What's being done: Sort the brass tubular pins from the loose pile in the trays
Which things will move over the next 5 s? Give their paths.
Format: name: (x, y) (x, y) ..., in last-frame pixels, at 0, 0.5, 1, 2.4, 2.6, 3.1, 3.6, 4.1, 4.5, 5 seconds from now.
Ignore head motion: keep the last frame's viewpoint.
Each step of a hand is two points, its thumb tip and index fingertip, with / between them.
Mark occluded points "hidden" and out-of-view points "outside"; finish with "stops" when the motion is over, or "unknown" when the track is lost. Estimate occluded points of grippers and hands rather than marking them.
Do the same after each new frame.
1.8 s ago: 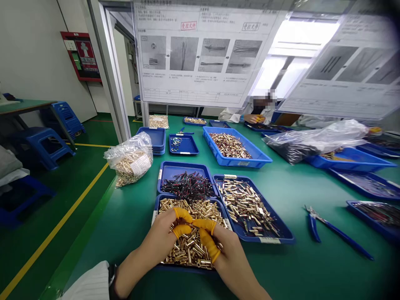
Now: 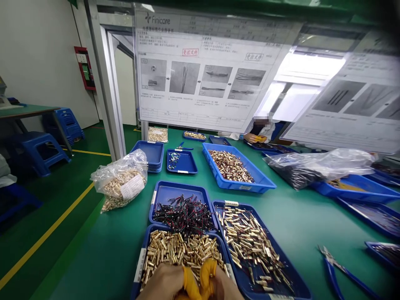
thin black and red wire: hidden hidden hidden (191, 267) (189, 272) (187, 277) (186, 283) (174, 263) (175, 267) (175, 271)
left hand: (200, 293)/outside (189, 284)/(192, 282) (182, 294)/(182, 298) (172, 291)/outside (182, 277)/(188, 279) (182, 276)/(184, 279) (182, 281)/(184, 283) (180, 272)/(181, 264) (182, 269)/(187, 270) (181, 270)/(188, 273)

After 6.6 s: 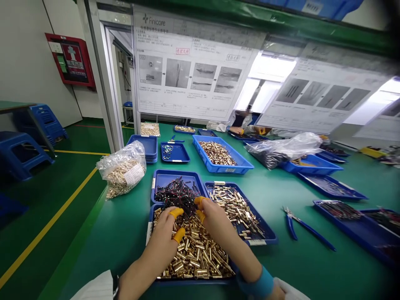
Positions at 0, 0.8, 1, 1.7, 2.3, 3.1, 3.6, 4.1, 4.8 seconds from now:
brass tubular pin: hidden hidden hidden hidden hidden (186, 225) (193, 236) (194, 231) (192, 241)
thin black and red wire: hidden hidden (189, 232) (190, 232) (192, 225) (178, 222) (186, 235) (188, 233) hidden
left hand: (177, 233)/(184, 215) (187, 233)/(190, 235) (186, 231)/(189, 229) (188, 234)/(188, 232) (179, 228)/(189, 230) (185, 221)/(185, 220) (189, 235)/(192, 233) (187, 233)/(188, 230) (192, 239)/(190, 240)
right hand: (204, 213)/(197, 211) (193, 234)/(188, 234) (195, 240)/(189, 234) (192, 232)/(191, 238) (193, 229)/(191, 229) (194, 232)/(187, 228) (195, 231)/(193, 226) (198, 225)/(189, 227) (203, 225)/(201, 226)

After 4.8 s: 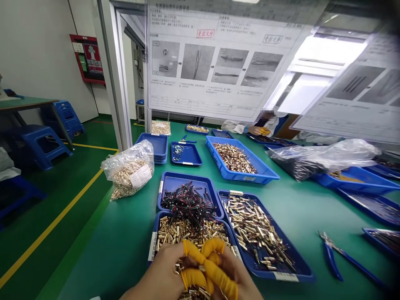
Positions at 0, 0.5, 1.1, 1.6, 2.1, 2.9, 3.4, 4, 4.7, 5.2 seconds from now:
brass tubular pin: hidden hidden hidden hidden hidden (203, 259) (195, 244) (201, 261) hidden hidden
left hand: (202, 265)/(200, 265) (168, 228)/(177, 230) (184, 252)/(202, 258) (198, 256)/(204, 261) (192, 255)/(196, 252) (193, 262)/(193, 270) (190, 246)/(191, 242) (196, 262)/(198, 268) (198, 264)/(201, 267) unknown
right hand: (218, 252)/(214, 249) (215, 250)/(212, 232) (200, 264)/(193, 263) (198, 267)/(193, 268) (207, 261)/(203, 262) (205, 258)/(207, 263) (203, 256)/(195, 251) (200, 259)/(201, 260) (195, 264)/(201, 264) unknown

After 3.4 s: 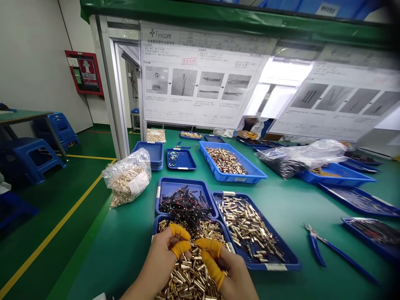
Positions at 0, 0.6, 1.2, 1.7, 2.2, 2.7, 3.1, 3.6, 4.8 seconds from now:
brass tubular pin: (193, 242) (199, 258) hidden hidden hidden hidden hidden hidden hidden
left hand: (188, 244)/(189, 240) (194, 258)/(197, 264) (196, 260)/(198, 263) unknown
right hand: (200, 251)/(193, 249) (198, 255)/(199, 257) (193, 260)/(199, 261) unknown

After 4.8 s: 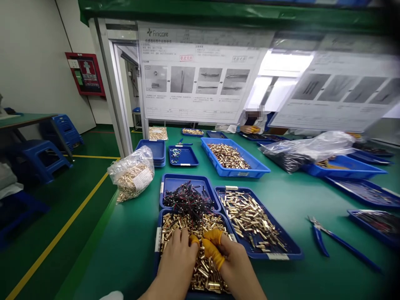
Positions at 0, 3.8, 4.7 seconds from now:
left hand: (182, 246)/(190, 249) (173, 256)/(187, 253) (196, 239)/(196, 233)

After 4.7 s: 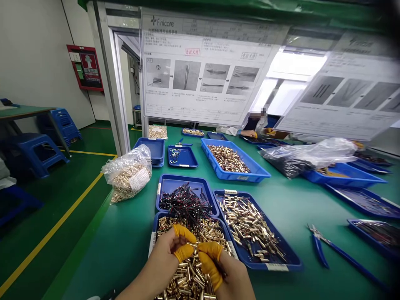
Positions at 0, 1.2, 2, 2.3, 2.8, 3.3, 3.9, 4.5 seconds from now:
left hand: (193, 247)/(193, 240) (192, 251)/(195, 249) (183, 245)/(188, 242) (155, 240)/(169, 237) (192, 250)/(192, 254) (176, 243)/(182, 244) (176, 249)/(195, 250) (193, 243)/(192, 240)
right hand: (201, 255)/(194, 251) (206, 255)/(202, 257) (220, 241)/(219, 234) (219, 239)/(217, 229) (195, 254)/(196, 261) (206, 249)/(204, 243) (203, 249)/(206, 269) (201, 252)/(194, 250)

